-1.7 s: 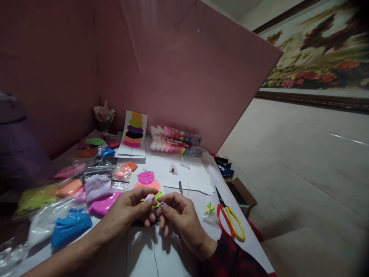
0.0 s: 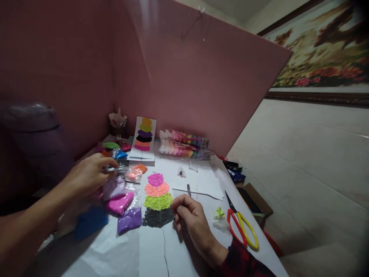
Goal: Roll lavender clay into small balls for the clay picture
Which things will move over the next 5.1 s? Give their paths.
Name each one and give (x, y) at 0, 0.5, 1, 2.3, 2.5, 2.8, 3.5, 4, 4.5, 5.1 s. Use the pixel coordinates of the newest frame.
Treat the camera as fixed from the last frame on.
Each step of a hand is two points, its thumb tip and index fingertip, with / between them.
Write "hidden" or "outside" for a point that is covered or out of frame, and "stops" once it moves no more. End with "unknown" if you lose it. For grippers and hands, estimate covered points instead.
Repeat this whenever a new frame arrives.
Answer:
plastic bag of lavender clay: (114, 187) (114, 192) (145, 179) (172, 204) (173, 204) (173, 205) (173, 207) (172, 200) (164, 201) (170, 205)
left hand: (114, 170)/(116, 169) (113, 174)/(115, 174) (138, 172)/(131, 177) (161, 199)/(162, 201) (161, 195)/(160, 201) (160, 193)/(159, 207) (161, 205)/(161, 209) (164, 211)/(162, 218) (154, 207)/(153, 218) (161, 207)/(156, 219)
right hand: (177, 208)/(173, 208) (175, 208)/(172, 209) (173, 208)/(169, 204) (173, 206)/(170, 208) (173, 208)/(169, 210) (173, 209)/(169, 209) (170, 210)/(170, 214) (161, 218)/(168, 220) (175, 211)/(175, 229) (178, 222)/(174, 209)

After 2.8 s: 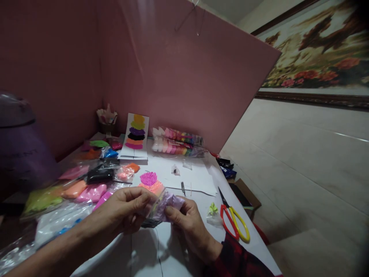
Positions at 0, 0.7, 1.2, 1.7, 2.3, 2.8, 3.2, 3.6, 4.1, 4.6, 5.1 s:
plastic bag of lavender clay: (167, 205) (166, 207) (166, 199) (158, 201) (163, 205) (158, 203) (166, 209) (163, 208) (161, 212) (162, 210) (161, 214)
left hand: (153, 193)/(152, 207) (154, 206)/(154, 210) (157, 211)/(155, 219) (147, 208)/(145, 220) (154, 208)/(148, 221) (157, 210)/(152, 224) (160, 212)/(153, 226) (160, 211)/(154, 225) (160, 214)/(154, 229) (158, 214)/(153, 228) (160, 210)/(153, 225)
right hand: (166, 209)/(162, 209) (163, 210)/(163, 214) (154, 219)/(162, 220) (169, 210)/(169, 229) (171, 222)/(167, 209) (167, 220)/(162, 215) (176, 222)/(162, 217) (172, 228)/(158, 222) (169, 225)/(162, 219) (168, 223)/(161, 216) (161, 228)/(161, 218)

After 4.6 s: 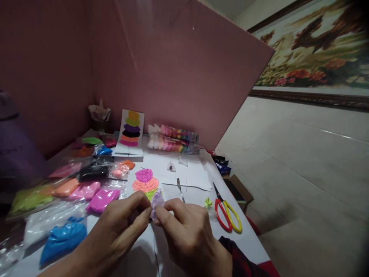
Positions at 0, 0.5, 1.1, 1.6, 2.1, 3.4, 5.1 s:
plastic bag of lavender clay: (157, 205) (155, 209) (155, 208) (150, 221) (149, 220) (145, 229) hidden
left hand: (153, 210)/(148, 223) (155, 205)/(148, 220) (153, 204)/(146, 219) (151, 213)/(154, 203) (160, 206)/(156, 204) (156, 205)/(153, 214) (94, 159)/(94, 154)
right hand: (163, 218)/(156, 211) (156, 223)/(156, 214) (162, 219)/(158, 209) (169, 217)/(166, 224) (163, 203)/(164, 207) (159, 211)/(163, 216) (168, 199)/(166, 198)

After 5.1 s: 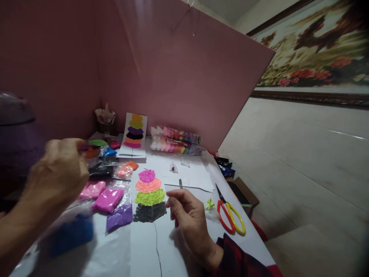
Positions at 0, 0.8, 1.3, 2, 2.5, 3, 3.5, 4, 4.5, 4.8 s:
lump of lavender clay: hidden hidden hidden (137, 184) (150, 200) (153, 204) (155, 208) (158, 209) (159, 210) (160, 214)
left hand: (101, 159)/(100, 154) (145, 194)/(132, 209) (132, 194)/(136, 193) (147, 186)/(143, 186) (157, 201)/(155, 195) (159, 206)/(157, 200) (160, 210)/(160, 202) (163, 210)/(158, 210) (162, 208)/(158, 211) (161, 210)/(156, 213)
right hand: (170, 197)/(168, 197) (172, 192)/(170, 204) (171, 196)/(168, 210) (169, 197)/(173, 204) (177, 192)/(171, 207) (174, 198)/(166, 213) (160, 210)/(165, 205) (158, 214)/(159, 210) (158, 215)/(159, 212) (159, 216)/(161, 216)

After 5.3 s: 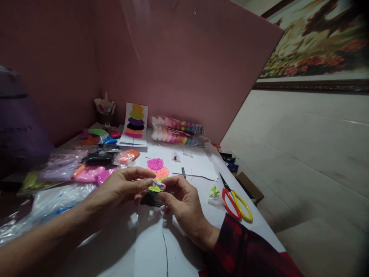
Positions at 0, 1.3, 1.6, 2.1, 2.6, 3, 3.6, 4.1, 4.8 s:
left hand: (157, 181)/(155, 177) (164, 193)/(163, 188) (164, 192)/(162, 194) (157, 180)/(157, 176) (162, 192)/(163, 194) (161, 184)/(157, 194) (163, 190)/(161, 192) (158, 178)/(153, 190) (163, 190)/(160, 194)
right hand: (158, 193)/(163, 186) (160, 192)/(162, 189) (160, 194)/(162, 190) (162, 186)/(167, 182) (158, 194)/(161, 187) (164, 188)/(167, 189) (157, 194)/(162, 185) (164, 184)/(169, 187) (158, 194)/(163, 187)

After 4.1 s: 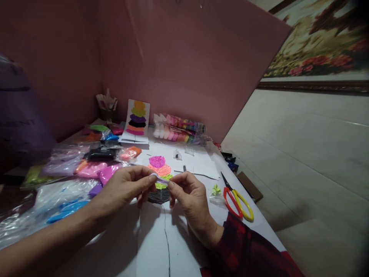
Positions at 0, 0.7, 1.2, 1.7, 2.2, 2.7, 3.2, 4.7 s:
lump of lavender clay: (161, 180) (162, 187) (161, 178) (159, 187) (159, 186) (163, 181) (162, 186) (161, 185)
left hand: (161, 175)/(156, 187) (166, 187)/(162, 191) (160, 174)/(157, 173) (166, 191)/(161, 191) (165, 187)/(162, 191) (163, 180)/(162, 174) (166, 187)/(165, 191) (165, 186)/(161, 192)
right hand: (167, 181)/(172, 184) (161, 190)/(166, 184) (168, 179)/(170, 182) (158, 194)/(162, 186) (161, 189)/(165, 190) (163, 186)/(166, 180) (162, 191)/(165, 188) (161, 189)/(163, 187)

